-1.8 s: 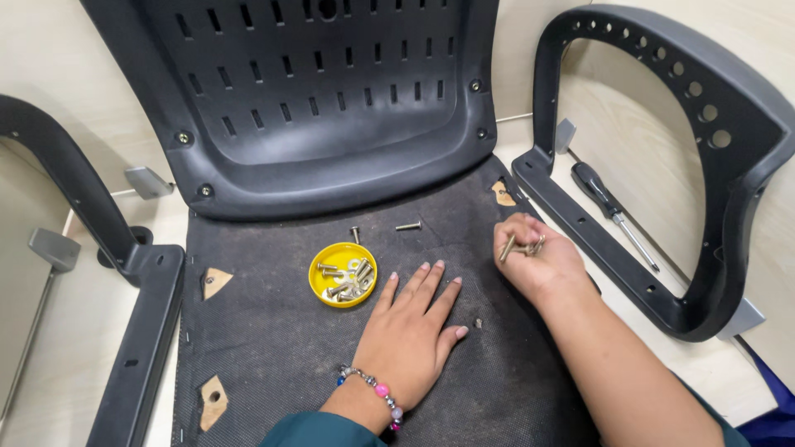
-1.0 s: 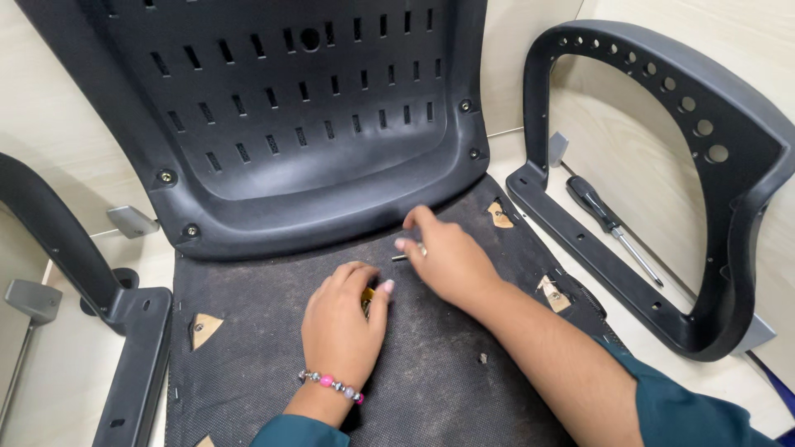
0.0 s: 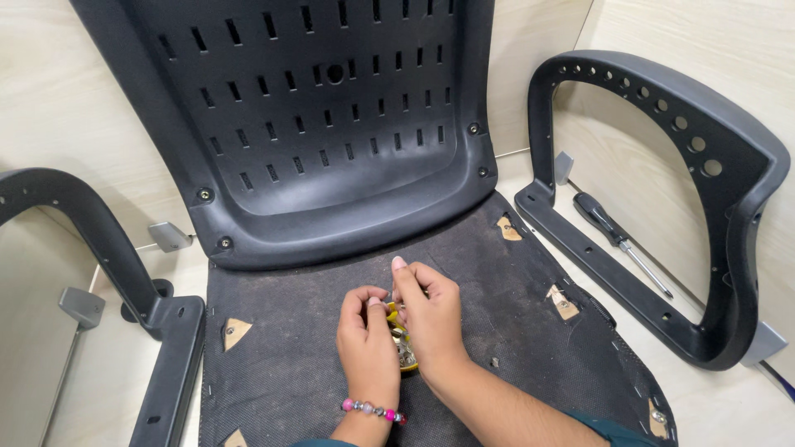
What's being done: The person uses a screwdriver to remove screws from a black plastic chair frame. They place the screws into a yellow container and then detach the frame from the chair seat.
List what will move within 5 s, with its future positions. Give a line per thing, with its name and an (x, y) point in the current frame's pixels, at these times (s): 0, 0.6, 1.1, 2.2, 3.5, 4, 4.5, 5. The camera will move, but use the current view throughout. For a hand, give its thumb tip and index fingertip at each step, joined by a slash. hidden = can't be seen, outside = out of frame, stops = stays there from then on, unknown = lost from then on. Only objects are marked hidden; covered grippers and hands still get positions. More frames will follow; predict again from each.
yellow round container of screws: (400, 338) (398, 319) (402, 315) (542, 270) (584, 232) (575, 235) stops
left hand: (375, 299)/(382, 298) (361, 289)/(390, 291) (363, 285)/(387, 287) (519, 297)/(486, 260) (518, 291)/(492, 258) (472, 294)/(461, 272) (476, 300)/(465, 279) (476, 288)/(460, 272)
right hand: (399, 262)/(399, 299) (383, 296)/(375, 294) (399, 313)/(397, 287) (520, 303)/(517, 249) (569, 236)/(580, 210) (585, 267)/(582, 257) (578, 238)/(576, 232) (502, 212)/(501, 209)

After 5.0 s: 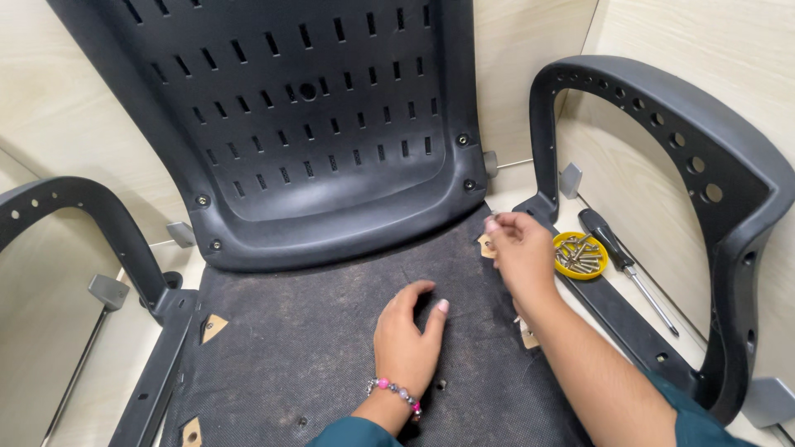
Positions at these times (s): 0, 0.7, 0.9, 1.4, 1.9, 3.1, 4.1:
silver screw: (493, 217) (452, 287) (453, 289) (443, 286) stops
left hand: (442, 305)/(430, 288) (448, 285)/(448, 271) (445, 284)/(442, 281) (442, 280)/(433, 269) (456, 204)/(448, 172) (461, 205)/(454, 176) (462, 203)/(463, 176)
right hand: (485, 226)/(486, 223) (572, 237)/(574, 231) (574, 241)/(579, 234) (557, 221)/(569, 219) (467, 191)/(473, 185) (468, 190)/(481, 182) (471, 187)/(475, 190)

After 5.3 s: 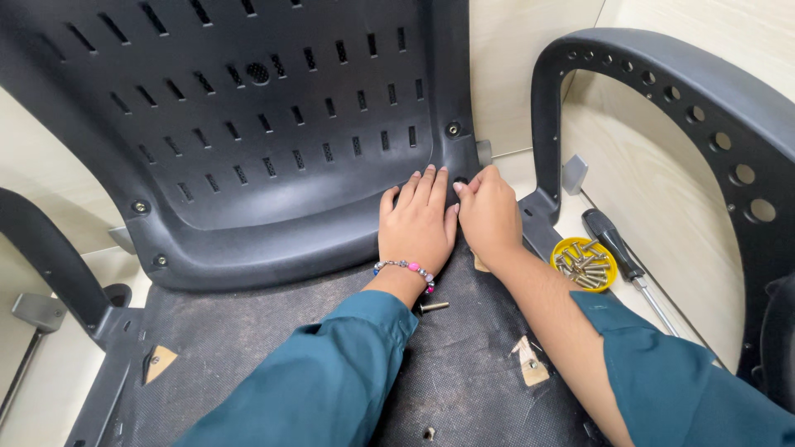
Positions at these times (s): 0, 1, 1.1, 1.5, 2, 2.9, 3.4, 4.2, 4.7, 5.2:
left hand: (455, 208)/(442, 170) (455, 205)/(453, 170) (455, 204)/(453, 170) (455, 202)/(454, 171) (455, 203)/(453, 165) (459, 204)/(461, 170) (459, 205)/(459, 170) (458, 206)/(455, 170) (455, 207)/(454, 170) (458, 209)/(441, 170)
right hand: (460, 183)/(476, 190) (463, 177)/(472, 196) (463, 177)/(472, 195) (462, 179)/(475, 199) (462, 184)/(478, 183) (466, 182)/(475, 183) (465, 183)/(470, 181) (466, 175)/(477, 189) (463, 172)/(466, 199) (487, 182)/(485, 179)

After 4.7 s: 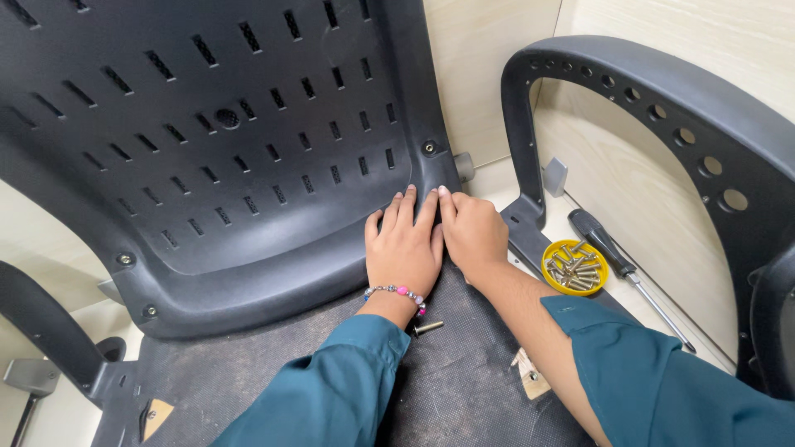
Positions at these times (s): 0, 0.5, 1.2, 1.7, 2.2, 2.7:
left hand: (438, 226)/(432, 190) (441, 228)/(420, 191) (440, 225)/(434, 192) (441, 224)/(434, 191) (441, 223)/(439, 193) (450, 209)/(446, 200)
right hand: (443, 191)/(449, 216) (468, 198)/(466, 195) (447, 201)/(461, 195) (448, 192)/(457, 202) (449, 190)/(454, 206) (457, 196)/(458, 207)

